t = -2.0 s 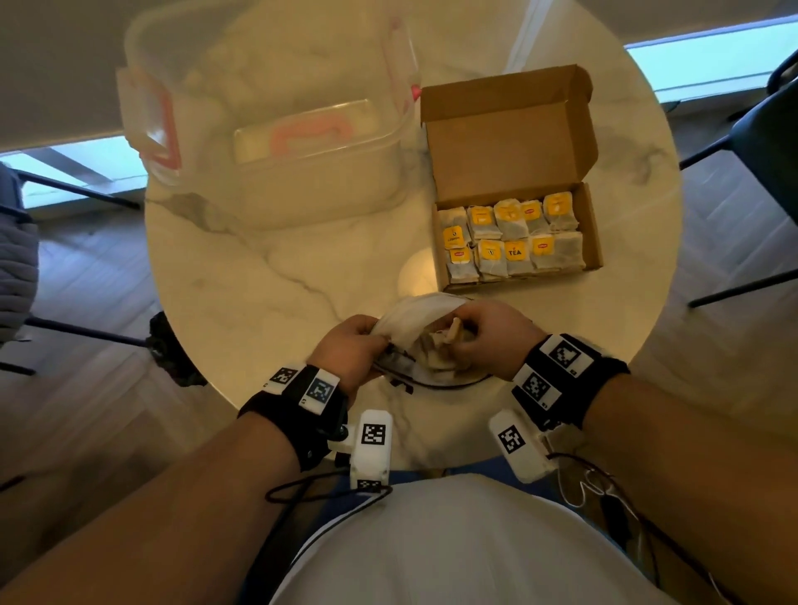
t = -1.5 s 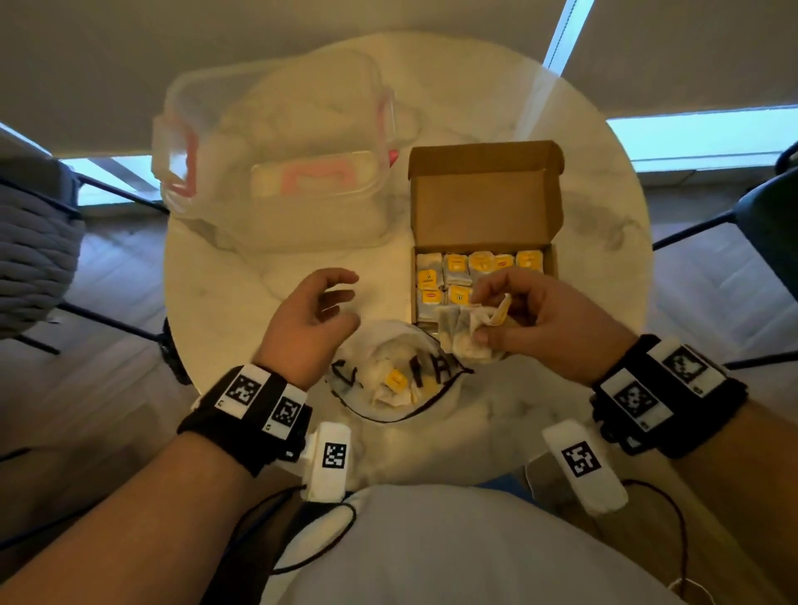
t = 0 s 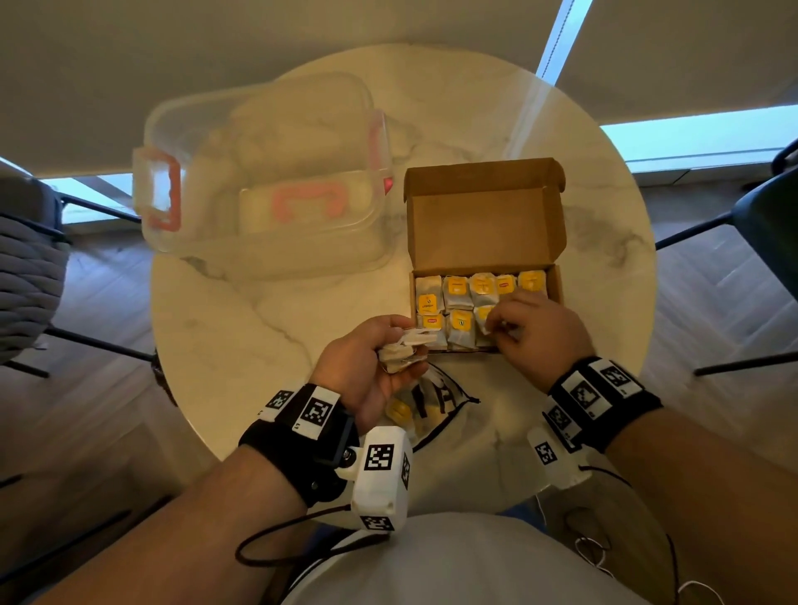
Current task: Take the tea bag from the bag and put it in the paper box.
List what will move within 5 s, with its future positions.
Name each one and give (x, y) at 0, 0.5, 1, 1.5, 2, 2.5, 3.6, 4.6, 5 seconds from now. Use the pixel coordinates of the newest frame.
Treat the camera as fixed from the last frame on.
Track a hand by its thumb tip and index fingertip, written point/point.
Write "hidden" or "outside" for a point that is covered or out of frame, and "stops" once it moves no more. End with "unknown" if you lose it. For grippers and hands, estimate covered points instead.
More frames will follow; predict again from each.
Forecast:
first bunch of tea bags: (407, 349) (409, 349) (421, 365) (444, 355) (421, 347) (417, 355) (412, 360) (435, 356) (440, 351)
tea bag with yellow tag: hidden hidden (446, 336) (537, 290) (512, 324) (509, 326) hidden (514, 329) (514, 329)
left hand: (397, 334)/(413, 326) (406, 346)/(407, 327) (430, 349)/(443, 324) (453, 346)/(459, 327) (424, 373)/(431, 329) (417, 329)/(424, 330) (409, 359)/(418, 334) (435, 381)/(441, 344) (442, 378)/(445, 340)
right hand: (496, 333)/(491, 329) (489, 338)/(482, 332) (478, 312)/(468, 313) (538, 298)/(547, 291) (516, 321)/(518, 301) (520, 324)/(514, 320) (499, 339)/(486, 332) (545, 329)/(544, 318) (555, 333)/(555, 324)

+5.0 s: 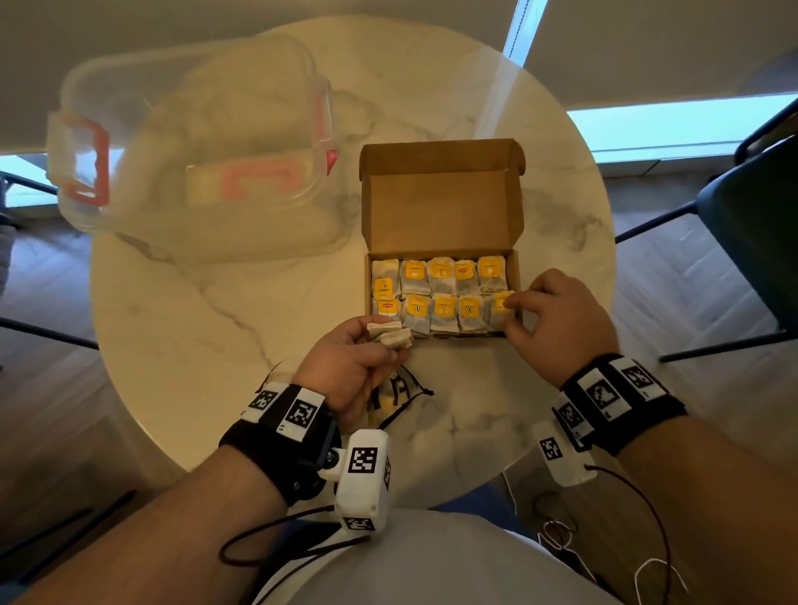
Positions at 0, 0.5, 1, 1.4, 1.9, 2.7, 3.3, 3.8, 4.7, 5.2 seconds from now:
first bunch of tea bags: (390, 336) (392, 333) (397, 331) (429, 322) (404, 326) (405, 329) (408, 351) (390, 340) (400, 291) (396, 307)
tea bag with yellow tag: hidden hidden hidden (467, 307) (495, 284) (488, 271) stops
tea bag with yellow tag: hidden hidden hidden hidden hidden hidden (440, 321) (465, 273) stops
left hand: (391, 362)/(397, 324) (394, 356)/(396, 322) (394, 353)/(397, 322) (429, 326)/(429, 313) (407, 328)/(417, 317) (403, 336)/(399, 323) (423, 343)/(414, 320) (390, 360)/(393, 332) (397, 300)/(390, 302) (381, 311)/(362, 311)
right hand: (510, 317)/(510, 308) (509, 315)/(515, 304) (502, 317)/(504, 293) (476, 301)/(477, 299) (506, 281)/(510, 278) (484, 288)/(489, 291) (461, 320)/(460, 312) (476, 281)/(472, 279) (403, 318)/(403, 301) (406, 310)/(417, 299)

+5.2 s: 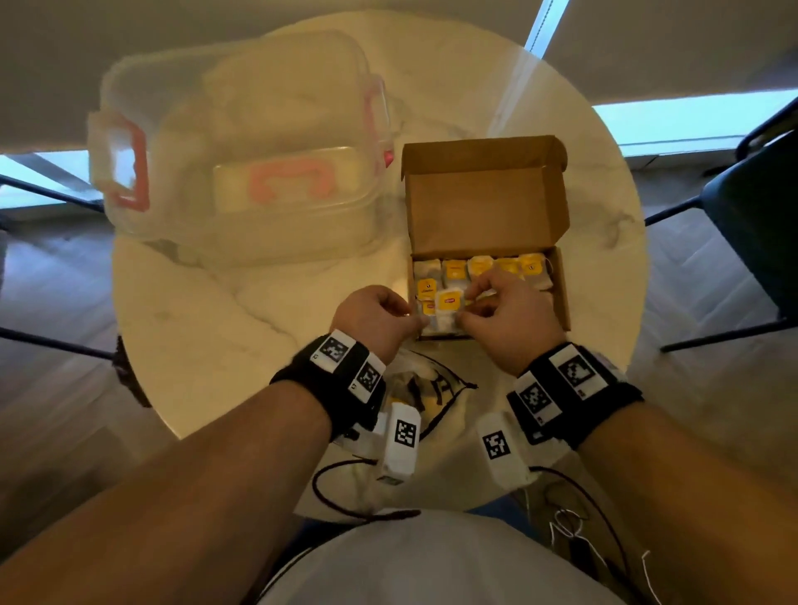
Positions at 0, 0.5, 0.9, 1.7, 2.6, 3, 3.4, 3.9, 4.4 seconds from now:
clear plastic bag with black trim: (428, 388) (428, 388) (428, 388) (406, 437) (399, 414) (399, 393) (397, 386) stops
first bunch of tea bags: (446, 308) (430, 317) stops
second bunch of tea bags: hidden (382, 441) (382, 441) (382, 441) (382, 441) (388, 419) (381, 410) (375, 410) (376, 404)
left hand: (431, 312)/(410, 313) (385, 324)/(383, 323) (374, 391)/(375, 374) (370, 439)/(380, 408) (357, 378)/(352, 383) (361, 400)/(370, 392) (361, 390)/(364, 384) (351, 391)/(356, 379) (369, 397)/(359, 377)
right hand: (456, 311)/(468, 299) (439, 325)/(435, 324) (443, 429)/(482, 421) (424, 403)/(422, 396) (409, 426)/(403, 419) (404, 422)/(411, 382) (386, 433)/(393, 377) (383, 432)/(383, 377) (369, 426)/(388, 369)

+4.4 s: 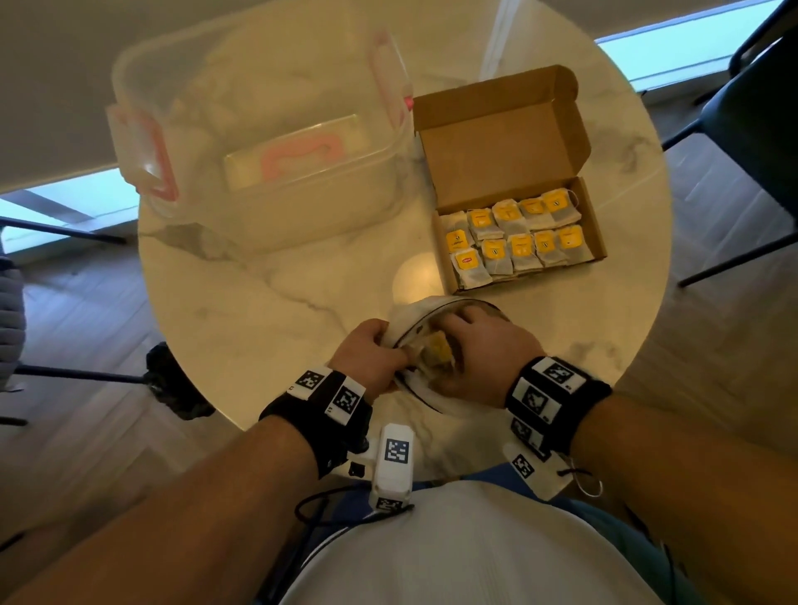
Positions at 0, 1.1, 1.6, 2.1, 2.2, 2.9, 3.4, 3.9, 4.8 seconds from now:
clear plastic bag with black trim: (436, 349) (485, 364) stops
second bunch of tea bags: (435, 352) (554, 280) (520, 233) (437, 276) (427, 278) (408, 279) (434, 260) (457, 268) (423, 279)
tea bag with yellow tag: hidden hidden (509, 239) (497, 234) (481, 231) (457, 224) stops
tea bag with yellow tag: hidden hidden hidden hidden hidden hidden hidden (482, 235) (470, 261)
left hand: (422, 352)/(407, 337) (523, 300)/(467, 224) (527, 243)/(517, 211) (439, 283)/(422, 259) (429, 290)/(414, 261) (396, 290)/(400, 257) (423, 267)/(438, 243) (449, 259)/(456, 249) (425, 293)/(411, 272)
right hand: (427, 380)/(433, 325) (524, 260)/(503, 266) (522, 220)/(511, 224) (506, 211)/(499, 209) (487, 211)/(475, 212) (470, 228)/(463, 227) (470, 230)/(446, 222) (496, 230)/(487, 220) (475, 270)/(473, 264)

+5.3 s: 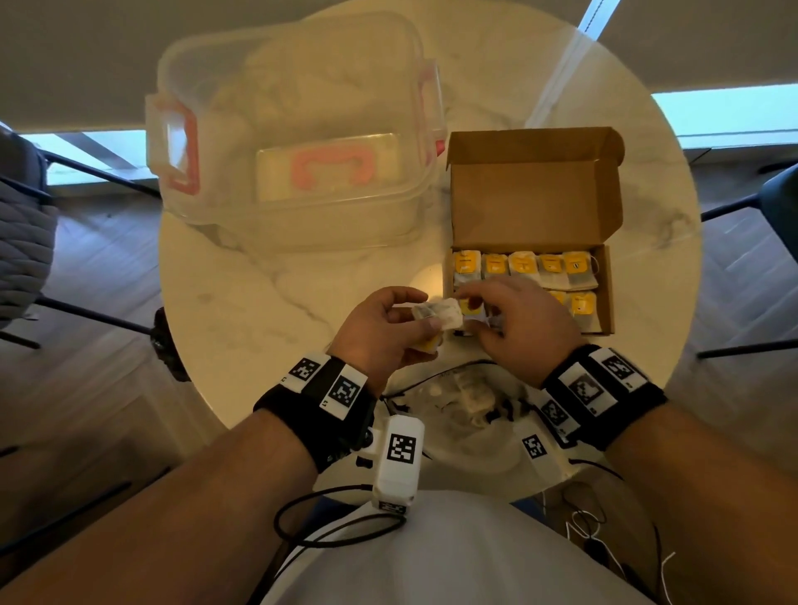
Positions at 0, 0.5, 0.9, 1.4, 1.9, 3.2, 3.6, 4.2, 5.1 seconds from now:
clear plastic bag with black trim: (456, 412) (456, 412) (456, 412) (456, 412) (456, 412) (456, 412) (467, 421) (443, 425) (448, 412)
second bunch of tea bags: (426, 337) (459, 329) (441, 331) (437, 329) (486, 301) (497, 269) stops
tea bag with yellow tag: (443, 313) (557, 284) (507, 307) (503, 308) hidden (505, 307) stops
tea bag with yellow tag: (474, 397) (474, 397) (474, 397) (474, 397) (474, 397) (474, 397) (474, 397) (479, 399) (527, 355)
left hand: (436, 322)/(426, 301) (454, 342)/(462, 312) (428, 332)/(440, 320) (432, 316)/(430, 297) (489, 298)/(477, 284) (453, 326)/(451, 317) (425, 391)/(429, 362) (413, 394)/(417, 387) (401, 352)/(390, 318)
right hand: (467, 322)/(458, 300) (554, 289)/(555, 279) (509, 307)/(523, 280) (505, 319)/(499, 314) (501, 309)/(503, 300) (507, 269)/(498, 267) (516, 394)/(502, 384) (485, 402)/(484, 393) (536, 374)/(512, 357)

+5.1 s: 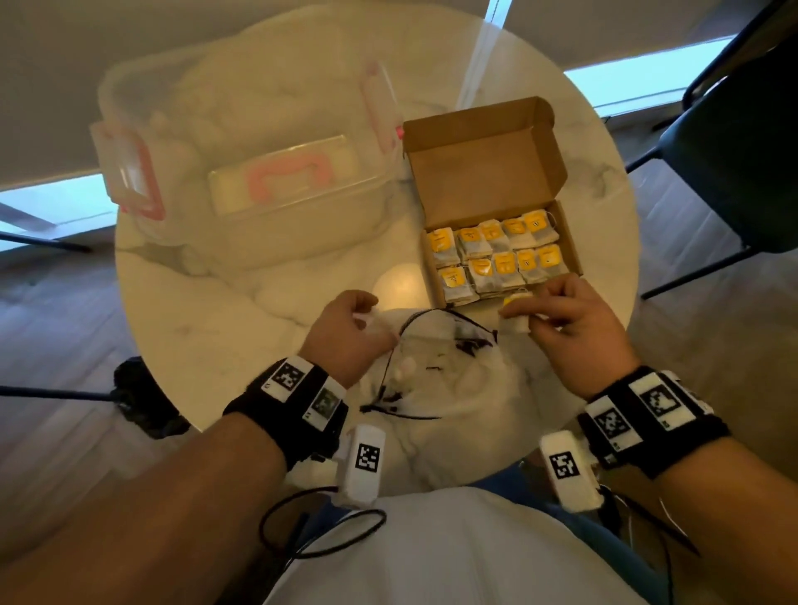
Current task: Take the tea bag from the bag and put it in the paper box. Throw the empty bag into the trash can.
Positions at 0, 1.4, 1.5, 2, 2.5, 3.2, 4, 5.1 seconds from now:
clear plastic bag with black trim: (439, 372) (439, 372) (470, 406) (486, 356) (475, 340) (395, 305) (62, 454) (175, 391)
tea bag with yellow tag: (516, 308) (514, 268) (514, 268) hidden hidden hidden hidden hidden
left hand: (401, 333)/(381, 307) (414, 369)/(405, 348) (423, 377)/(414, 374) (484, 365)/(452, 364) (407, 348)/(411, 357) (340, 355)/(322, 338) (42, 489)/(64, 491) (166, 494)/(161, 488)
right hand: (527, 324)/(505, 311) (528, 334)/(536, 341) (525, 391)/(526, 386) (489, 284)/(488, 269) (555, 275)/(567, 257) (457, 254)/(464, 267) (58, 500)/(66, 483) (180, 406)/(177, 402)

